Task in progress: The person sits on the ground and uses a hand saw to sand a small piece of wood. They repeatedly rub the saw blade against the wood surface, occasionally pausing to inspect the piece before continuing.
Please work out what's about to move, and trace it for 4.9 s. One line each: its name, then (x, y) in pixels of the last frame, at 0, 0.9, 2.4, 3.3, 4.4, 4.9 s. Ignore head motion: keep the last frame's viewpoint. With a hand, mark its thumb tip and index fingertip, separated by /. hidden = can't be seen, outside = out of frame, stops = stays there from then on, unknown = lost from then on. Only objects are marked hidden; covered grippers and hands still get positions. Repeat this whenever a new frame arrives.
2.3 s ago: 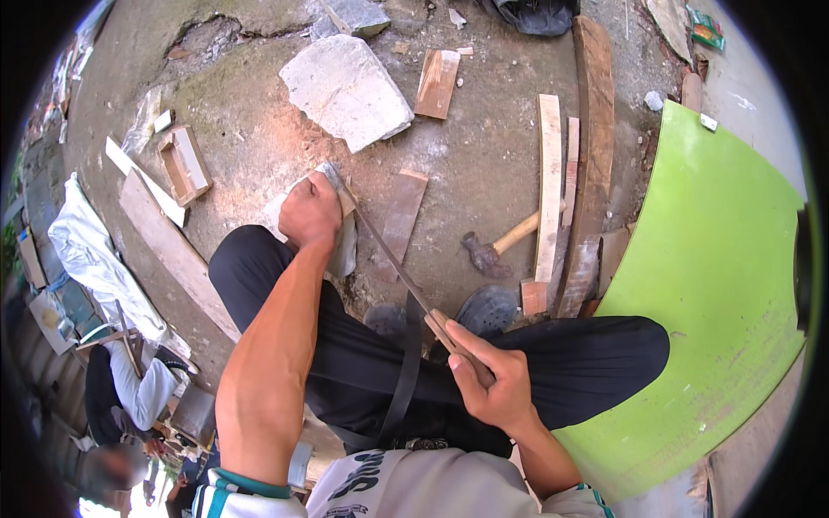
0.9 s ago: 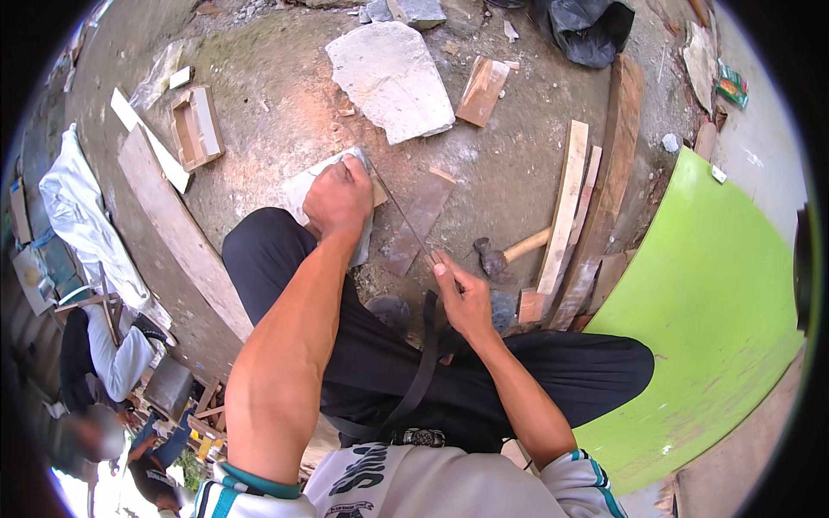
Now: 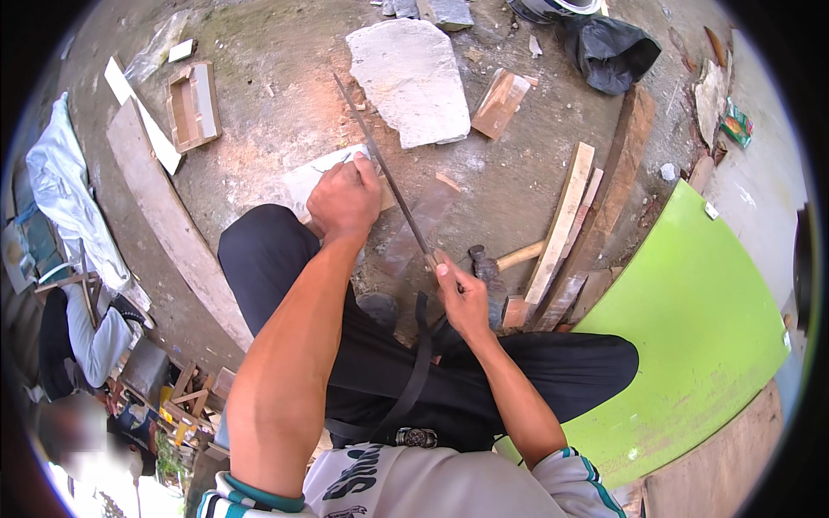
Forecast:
wooden-handled hand saw: (399, 198) (395, 194) (374, 158) (400, 204) (407, 221) (406, 201)
right hand: (436, 260)/(436, 249) (423, 245)/(422, 231) (421, 225)/(422, 208) (433, 258)/(432, 240) (434, 255)/(433, 238) (447, 259)/(447, 241)

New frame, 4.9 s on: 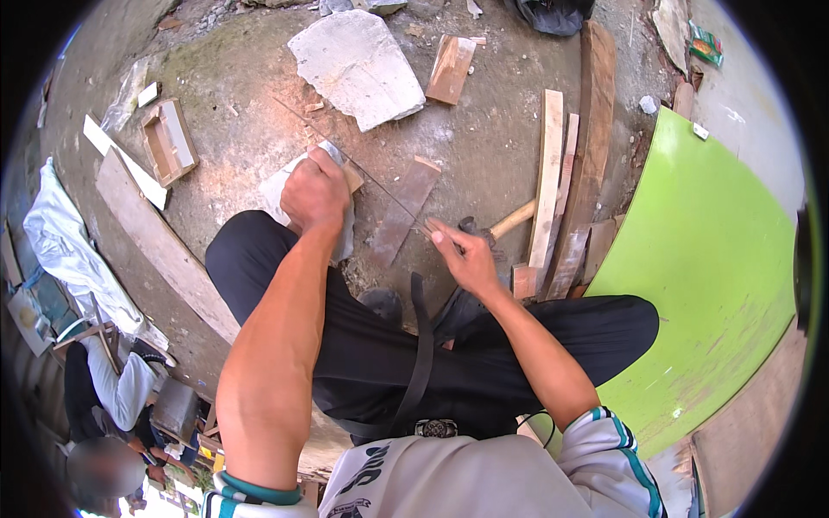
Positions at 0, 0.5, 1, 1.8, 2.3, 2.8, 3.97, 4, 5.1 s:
wooden-handled hand saw: (380, 185) (446, 199) (435, 216) (408, 229) (431, 202) (393, 215) (353, 192) (355, 193) (397, 195)
short brown wooden board: (326, 194) (314, 186) (304, 187) (321, 199) (316, 213) (284, 209) (302, 221) (304, 220) (317, 212)
left hand: (316, 146)/(320, 173) (335, 139)/(320, 154) (347, 155)/(316, 149) (328, 148)/(325, 162) (380, 197)/(348, 167) (360, 182)/(319, 150) (336, 181)/(318, 170) (336, 181)/(319, 171) (362, 183)/(329, 167)
right hand: (431, 233)/(430, 217) (485, 256)/(487, 229) (464, 289)/(466, 240) (451, 295)/(451, 256) (463, 269)/(463, 226) (435, 285)/(440, 246) (404, 249)/(410, 231) (406, 252)/(411, 233) (447, 243)/(453, 222)

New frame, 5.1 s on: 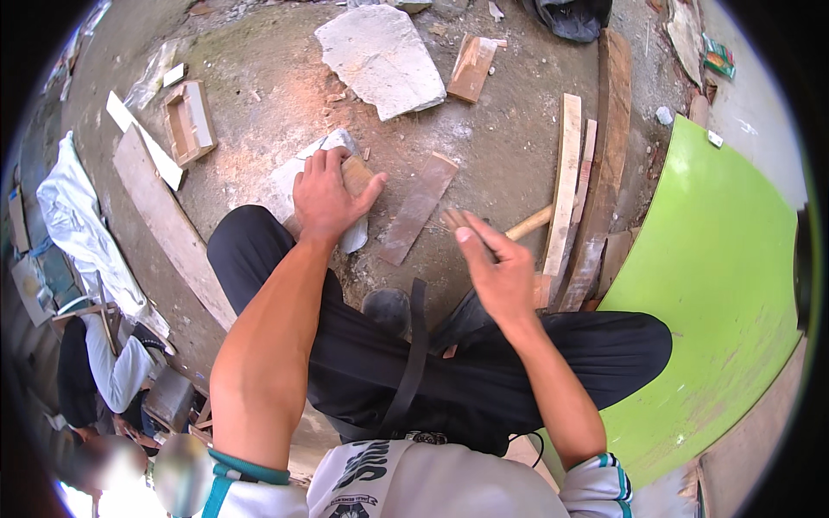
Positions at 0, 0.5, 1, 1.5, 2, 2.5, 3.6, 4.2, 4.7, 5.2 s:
wooden-handled hand saw: (412, 184) (480, 192) (436, 276) (411, 292) (382, 307) (403, 265) (432, 258) (390, 187) (353, 181) (356, 187)
short brown wooden board: (329, 201) (314, 207) (294, 216) (344, 345) (358, 370) (358, 336) (289, 219) (297, 213) (308, 216) (315, 210)
left hand: (377, 175)/(345, 157) (372, 162)/(343, 147) (335, 146)/(340, 158) (268, 231)/(350, 273) (356, 276)/(410, 285) (379, 308)/(399, 288) (346, 161)/(336, 161) (323, 145)/(322, 160) (322, 157)/(321, 174) (318, 163)/(319, 175)
right hand: (460, 235)/(468, 217) (509, 273)/(525, 234) (478, 357)/(502, 299) (411, 370)/(434, 317) (374, 383)/(395, 323) (368, 340)/(388, 296) (440, 321)/(469, 263) (425, 273)/(423, 234) (389, 231)/(397, 216) (395, 237)/(401, 221)

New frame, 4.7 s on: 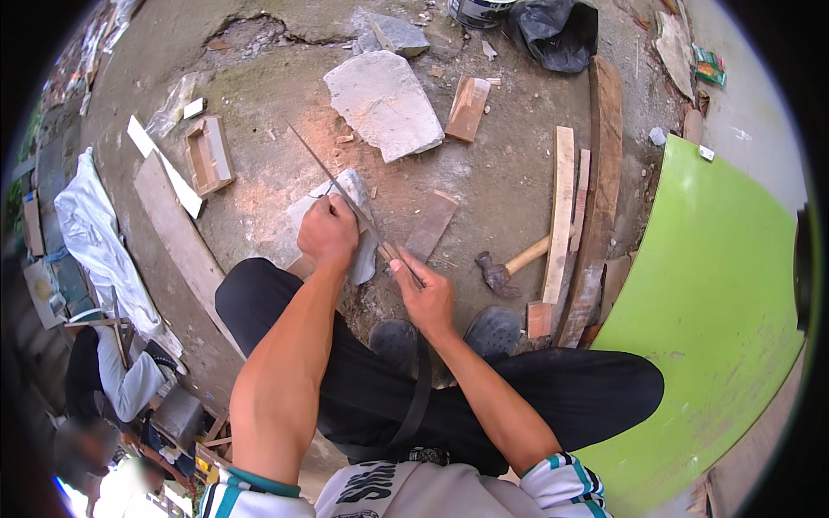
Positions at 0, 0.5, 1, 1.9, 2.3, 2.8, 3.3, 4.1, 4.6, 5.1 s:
wooden-handled hand saw: (363, 218) (366, 223) (379, 230) (383, 198) (369, 209) (382, 227) (371, 206) (362, 190) (379, 206) (451, 219)
short brown wooden board: (321, 249) (328, 244) (329, 245) (326, 237) (336, 235) (332, 239) (340, 237) (348, 237) (346, 236) (339, 229)
left hand: (334, 195)/(333, 209) (330, 200)/(331, 211) (333, 198)/(335, 212) (340, 186)/(338, 203) (344, 183)/(343, 201) (340, 185)/(338, 203) (341, 185)/(341, 203) (347, 185)/(349, 208) (349, 184)/(351, 208) (359, 179)/(351, 202)
right hand: (396, 265)/(403, 251) (401, 270)/(407, 255) (415, 277)/(418, 267) (414, 253)/(422, 236) (407, 262)/(406, 247) (418, 270)/(419, 258) (410, 243)/(408, 236) (410, 238)/(412, 233) (426, 257)/(430, 246) (482, 274)/(496, 245)

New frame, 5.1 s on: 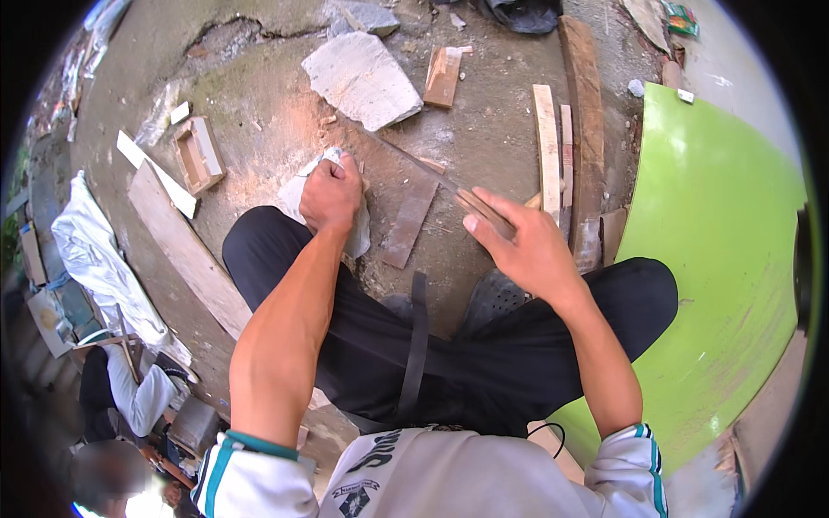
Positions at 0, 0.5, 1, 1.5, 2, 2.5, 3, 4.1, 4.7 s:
wooden-handled hand saw: (434, 174) (519, 178) (414, 172) (291, 312) (210, 285) (188, 283) (204, 274) (288, 264) (301, 173)
short brown wooden board: (330, 207) (334, 193) (331, 212) (258, 346) (298, 349) (274, 313) (266, 325) (259, 306) (247, 215)
left hand: (345, 156)/(340, 180) (371, 176)/(350, 153) (385, 172)/(348, 144) (139, 331)/(150, 295) (172, 357)/(170, 290) (103, 344)/(123, 305) (197, 331)/(158, 264) (219, 309)/(193, 246) (290, 148)/(278, 131)
right hand: (470, 221)/(482, 196) (550, 233)/(556, 185) (481, 189)/(465, 141) (289, 373)/(276, 271) (291, 349)/(327, 285) (273, 341)/(298, 286) (273, 328)/(298, 275) (262, 310)/(282, 255) (303, 219)/(319, 118)

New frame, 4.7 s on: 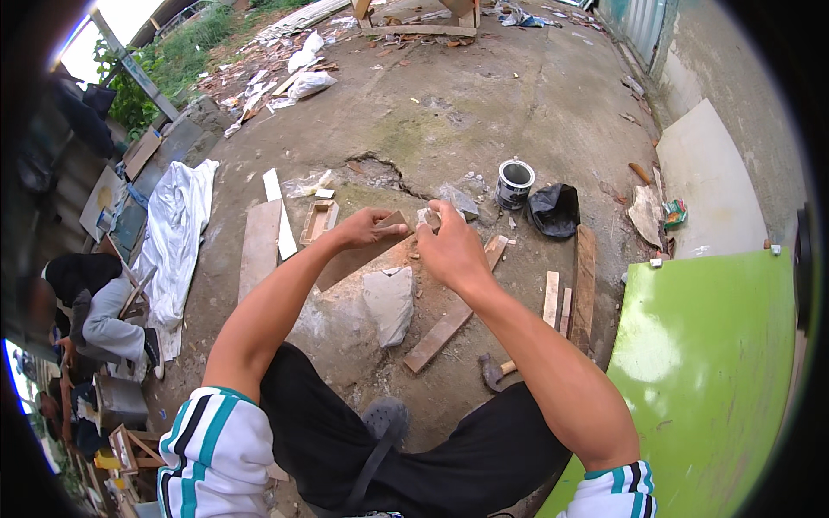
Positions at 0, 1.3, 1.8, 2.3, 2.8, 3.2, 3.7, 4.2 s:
wooden-handled hand saw: (427, 216) (431, 293) (425, 301) (425, 298) (425, 294) (423, 293) (427, 309) (425, 291)
short brown wooden board: (359, 254) (369, 301) (367, 302) (371, 298) stops
left hand: (410, 229)/(401, 227) (417, 292)/(410, 283) (413, 297)/(407, 284) stops
right hand: (422, 226)/(441, 206) (434, 331)/(440, 325) (433, 328)/(443, 328) (432, 331)/(438, 330) (431, 322)/(437, 324) (431, 322)/(437, 323) (434, 332)/(440, 331) (431, 319)/(436, 323)

